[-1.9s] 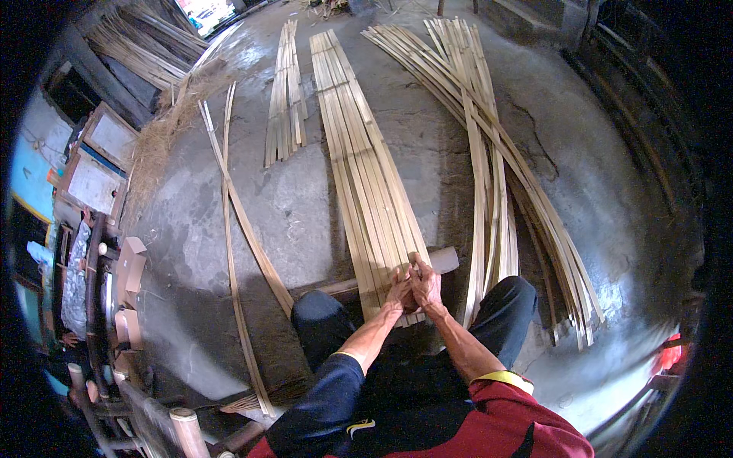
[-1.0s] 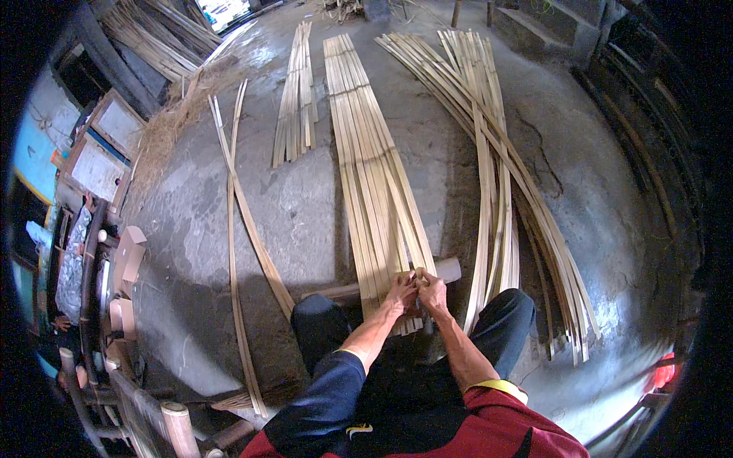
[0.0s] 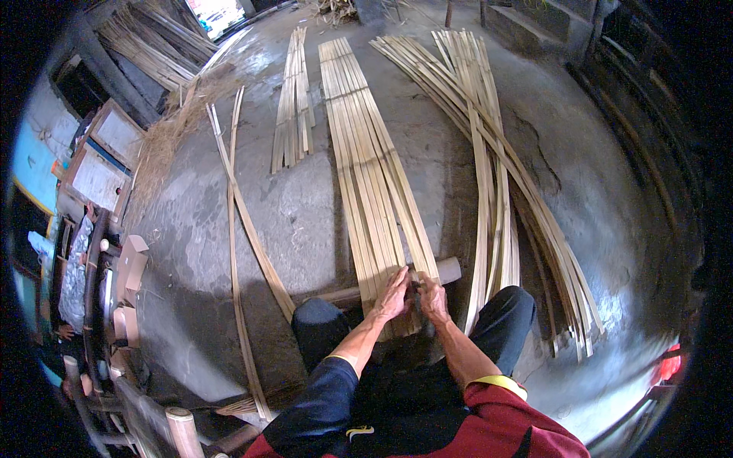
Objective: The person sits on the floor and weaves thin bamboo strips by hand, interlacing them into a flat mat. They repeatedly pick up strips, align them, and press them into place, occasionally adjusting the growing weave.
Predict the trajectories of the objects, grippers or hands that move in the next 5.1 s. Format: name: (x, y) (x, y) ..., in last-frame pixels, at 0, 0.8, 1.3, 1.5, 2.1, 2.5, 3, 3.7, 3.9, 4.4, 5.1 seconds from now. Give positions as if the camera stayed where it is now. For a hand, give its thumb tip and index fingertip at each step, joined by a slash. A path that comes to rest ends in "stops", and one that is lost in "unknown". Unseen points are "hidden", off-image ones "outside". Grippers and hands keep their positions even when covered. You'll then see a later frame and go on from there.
right hand: (419, 290)/(421, 274) (427, 291)/(436, 291) (429, 291)/(438, 290) (428, 291)/(436, 289) (420, 296)/(423, 285) (422, 298)/(426, 289) (420, 303)/(428, 292) (413, 293)/(422, 278) (415, 288)/(423, 274) (413, 291)/(418, 280) (429, 285)/(435, 280)

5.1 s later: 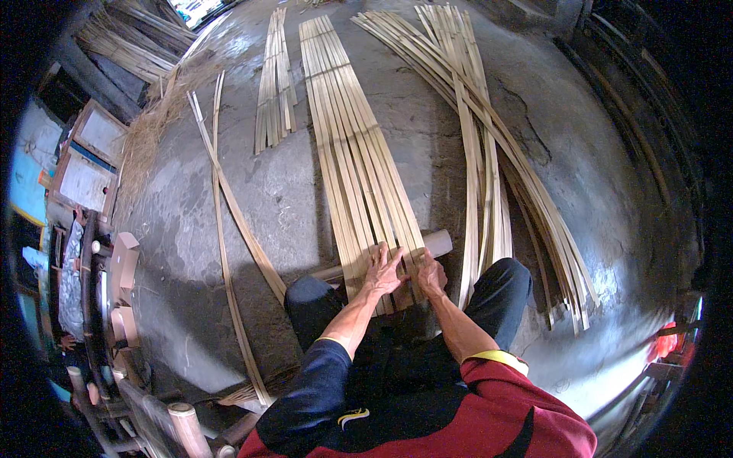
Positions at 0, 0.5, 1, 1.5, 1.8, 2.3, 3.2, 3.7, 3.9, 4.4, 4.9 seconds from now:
long thin bamboo strip: (378, 132) (408, 107) (490, 94) (486, 129) (484, 154) (473, 177) (491, 166) stops
long thin bamboo strip: hidden (377, 126) (378, 124) (382, 108) (387, 128) (382, 128) (362, 135) (358, 130) stops
left hand: (405, 279)/(401, 248) (428, 279)/(415, 256) (429, 272)/(410, 243) (433, 224)/(431, 206) (428, 189)/(430, 187) (432, 242)/(432, 226) (388, 259)/(386, 255) (380, 282)/(378, 268) (387, 280)/(382, 267) (404, 283)/(394, 271) (411, 284)/(391, 270)
right hand: (420, 258)/(425, 253) (439, 229)/(447, 222) (527, 238)/(533, 233) (493, 279)/(495, 281) (488, 284)/(487, 291) (477, 294)/(482, 294) (544, 260)/(544, 261) (569, 318)/(574, 316) (573, 317)/(577, 317) (587, 313)/(583, 319) (588, 312)/(586, 314)

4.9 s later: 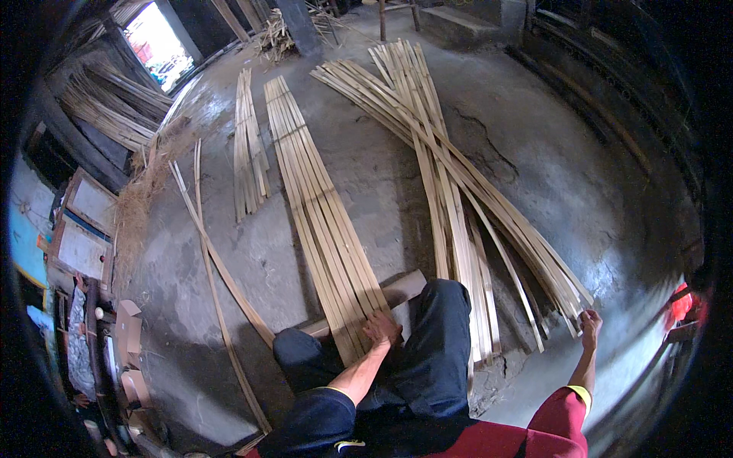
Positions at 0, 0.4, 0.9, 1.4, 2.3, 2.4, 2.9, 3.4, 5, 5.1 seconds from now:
long thin bamboo strip: (325, 175) (331, 186) (329, 196) (346, 168) (438, 162) (446, 173) (444, 169) hidden hidden hidden
long thin bamboo strip: hidden hidden hidden (320, 188) (320, 188) (321, 189) (323, 190) (333, 163) hidden hidden
left hand: (399, 324)/(378, 314) (397, 322)/(392, 314) (391, 318)/(388, 305) (398, 290)/(395, 268) (382, 297)/(380, 293) (383, 311)/(374, 306) (393, 318)/(376, 310) (404, 279)/(392, 248) (383, 333)/(370, 321) (379, 326)/(363, 313)
right hand: (585, 311)/(583, 313) (555, 299)/(558, 293) (511, 310)/(519, 301) (543, 283)/(546, 276) (461, 261)/(457, 273) (469, 275)/(465, 289) (461, 283)/(462, 292) (461, 287)/(461, 293) (505, 266)/(509, 256) (459, 268)/(460, 260)

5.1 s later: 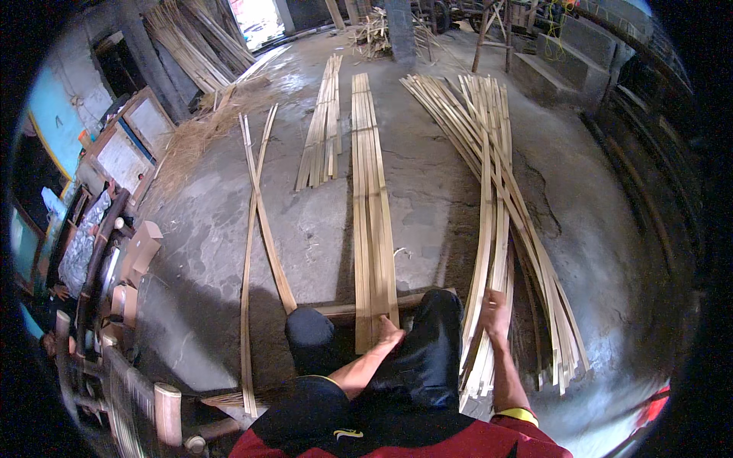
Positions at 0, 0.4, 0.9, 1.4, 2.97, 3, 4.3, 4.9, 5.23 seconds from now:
long thin bamboo strip: (384, 192) (444, 163) (498, 206) (497, 203) hidden hidden hidden hidden hidden
long thin bamboo strip: hidden hidden hidden hidden hidden hidden (371, 197) (439, 174) (532, 213)
left hand: (399, 327)/(388, 311) (428, 317)/(431, 295) (390, 329)/(386, 319) (397, 330)/(391, 321) (373, 285)/(378, 292) (380, 284)/(386, 292) (387, 331)/(385, 333) (378, 305)/(382, 306) (384, 305)/(390, 302)
right hand: (489, 297)/(492, 290) (437, 253)/(431, 256) (489, 321)/(484, 330) (473, 329)/(485, 318) (556, 338)/(560, 336) (548, 330)/(553, 327) (439, 303)/(445, 293) (447, 221)/(446, 225) (551, 252)/(553, 253)

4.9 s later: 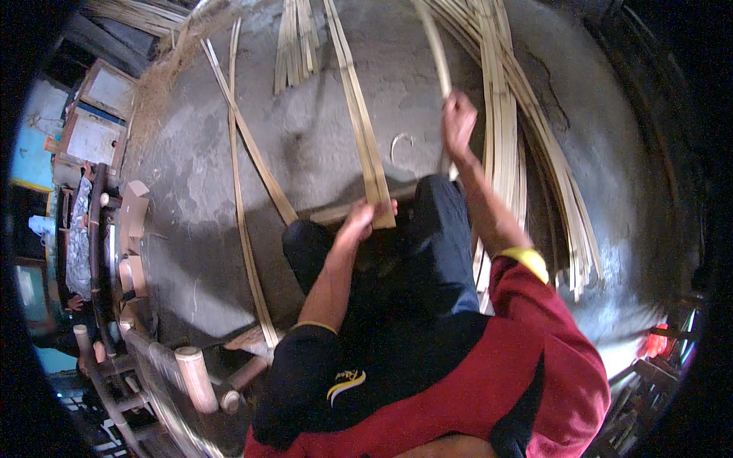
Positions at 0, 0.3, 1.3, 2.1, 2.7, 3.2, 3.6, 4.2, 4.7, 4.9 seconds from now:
long thin bamboo strip: (438, 52) (545, 100) (546, 111) hidden hidden hidden hidden hidden hidden hidden
long thin bamboo strip: (356, 86) (364, 79) (391, 61) (398, 61) (510, 71) (515, 102) (511, 105) (504, 97) hidden hidden
long thin bamboo strip: (348, 88) (354, 81) (383, 62) (390, 62) (380, 72) (371, 64) (382, 76) (385, 84) (418, 73) (537, 75)
left hand: (385, 201)/(390, 201) (392, 200)/(398, 195) (410, 194)/(412, 187) (427, 204)/(429, 197) (417, 203)/(421, 207) (416, 195)/(421, 203) (450, 213)/(452, 206) (467, 232)/(467, 222) (491, 249)/(489, 243) (466, 245)/(466, 238)
right hand: (453, 100)/(452, 105) (567, 144)/(569, 145) (581, 240)/(582, 242) (578, 225)/(582, 226) (513, 152)/(507, 160) (514, 208)/(510, 217) (498, 226)/(494, 232) (498, 239)/(497, 243) (471, 186)/(476, 177) (550, 163)/(556, 151)

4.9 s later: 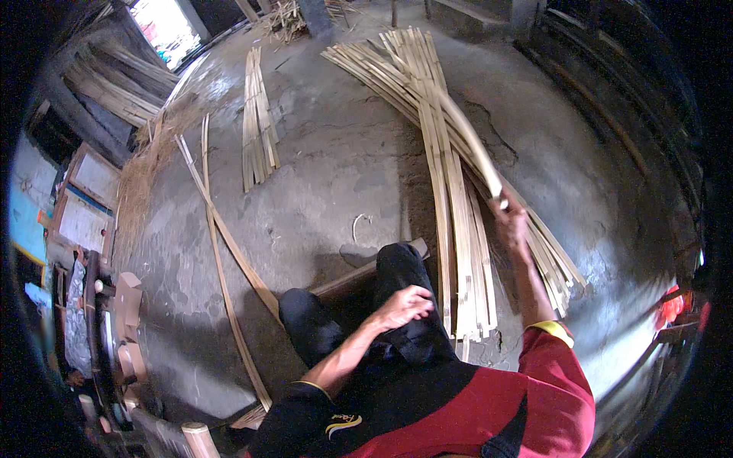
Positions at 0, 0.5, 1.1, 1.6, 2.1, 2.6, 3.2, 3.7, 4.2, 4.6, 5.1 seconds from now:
bundle of bamboo strips: (258, 116) (258, 116) (258, 116) (258, 116) (258, 116) (258, 116) (251, 134) (253, 122) (236, 84) (224, 61) (200, 49)
long thin bamboo strip: (464, 128) (465, 144) hidden hidden hidden hidden hidden hidden hidden hidden hidden
left hand: (429, 303)/(430, 296) (323, 288)/(325, 288) (289, 258)/(284, 259) unknown
right hand: (494, 206)/(498, 192) (547, 254)/(550, 241) (478, 216)/(478, 201) (371, 236)/(366, 216) (342, 200)/(344, 196) (292, 148)/(299, 149) (288, 166)/(294, 166) (278, 170)/(281, 177) (277, 161)/(279, 170) (265, 130)/(271, 152) (217, 127)/(235, 137)

